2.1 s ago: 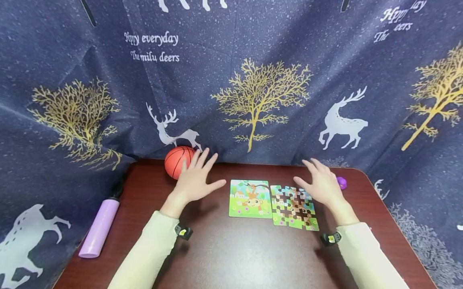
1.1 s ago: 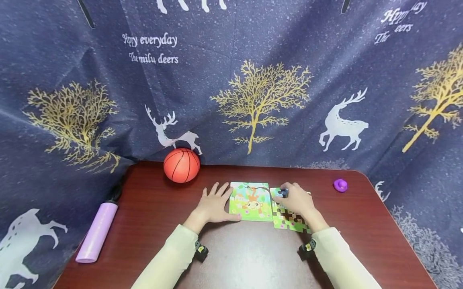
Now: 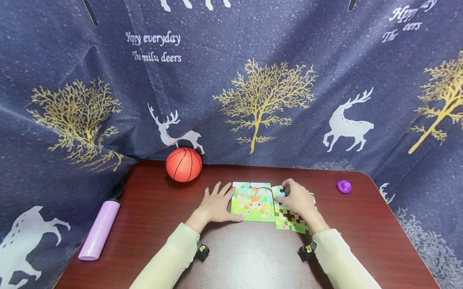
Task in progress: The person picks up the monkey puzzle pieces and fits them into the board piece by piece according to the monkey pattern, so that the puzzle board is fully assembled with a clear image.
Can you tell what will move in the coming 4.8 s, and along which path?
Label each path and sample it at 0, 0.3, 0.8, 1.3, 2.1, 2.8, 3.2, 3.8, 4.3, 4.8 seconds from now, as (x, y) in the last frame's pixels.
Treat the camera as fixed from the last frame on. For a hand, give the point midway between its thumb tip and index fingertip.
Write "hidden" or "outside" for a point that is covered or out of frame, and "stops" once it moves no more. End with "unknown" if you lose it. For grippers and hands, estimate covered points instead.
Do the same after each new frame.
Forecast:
pale green top-left corner puzzle piece: (278, 191) (277, 190) (276, 190) (268, 189) (240, 188) stops
right hand: (279, 193) (278, 193) (279, 187) (271, 188) (245, 188) (244, 188) (255, 187) (290, 187) (295, 198) (295, 199)

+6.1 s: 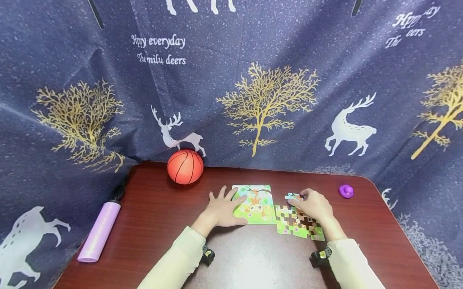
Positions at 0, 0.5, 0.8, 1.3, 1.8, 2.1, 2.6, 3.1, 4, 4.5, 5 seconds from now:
blue top-edge puzzle piece with branch: (292, 197) (292, 197) (291, 195) (289, 196) (270, 192) (256, 191) stops
right hand: (295, 199) (294, 199) (293, 196) (295, 193) (276, 190) (262, 191) (259, 191) (257, 190) (256, 193) (259, 193) (298, 193)

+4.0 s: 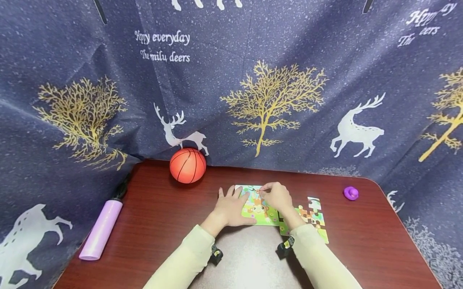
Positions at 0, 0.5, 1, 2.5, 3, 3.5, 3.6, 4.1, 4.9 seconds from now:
pale blue top-right corner puzzle piece: (315, 204) (315, 204) hidden (314, 201) (314, 201) (311, 199) (308, 198) (282, 195) (270, 194)
left hand: (252, 207) (260, 209) (261, 209) unknown
right hand: (259, 193) (262, 193) (302, 194) (314, 202) (315, 202) (314, 196) (311, 195) (284, 193) (273, 191)

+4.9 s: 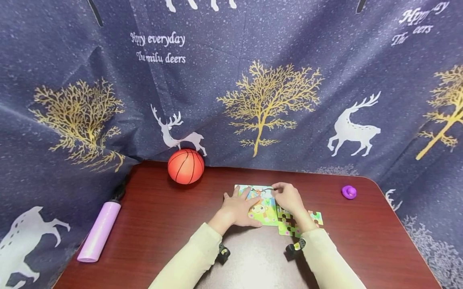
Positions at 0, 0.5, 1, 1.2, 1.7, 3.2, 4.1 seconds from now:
right hand: (271, 191) (270, 190) (269, 191) (269, 191) (269, 192) (269, 191) (284, 206)

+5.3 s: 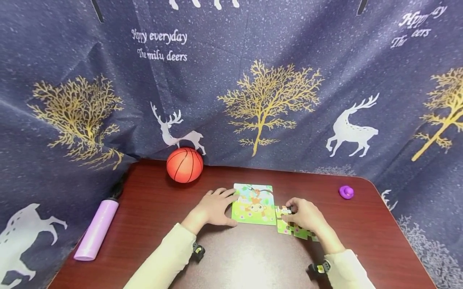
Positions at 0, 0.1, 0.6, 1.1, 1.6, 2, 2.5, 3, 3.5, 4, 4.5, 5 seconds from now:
green left-edge puzzle piece: (282, 211) (282, 211) (282, 210) (283, 210) (281, 208) (274, 202) (249, 200) (243, 201) (241, 203) stops
right hand: (284, 214) (284, 214) (284, 212) (285, 210) (286, 207) (278, 200) (256, 200) (249, 201) stops

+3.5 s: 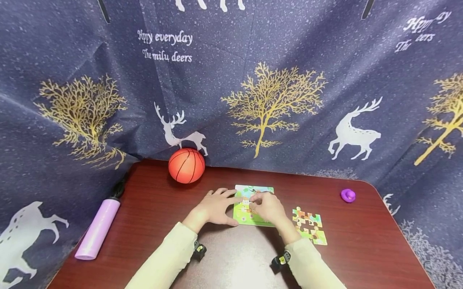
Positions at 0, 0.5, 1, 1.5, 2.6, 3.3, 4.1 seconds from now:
orange monkey-face centre puzzle piece: (300, 214) (300, 214) (300, 214) (300, 214) (300, 214) (300, 213) (291, 209)
right hand: (248, 205) (249, 206) (249, 206) (250, 205) (298, 217) (297, 218) (292, 204)

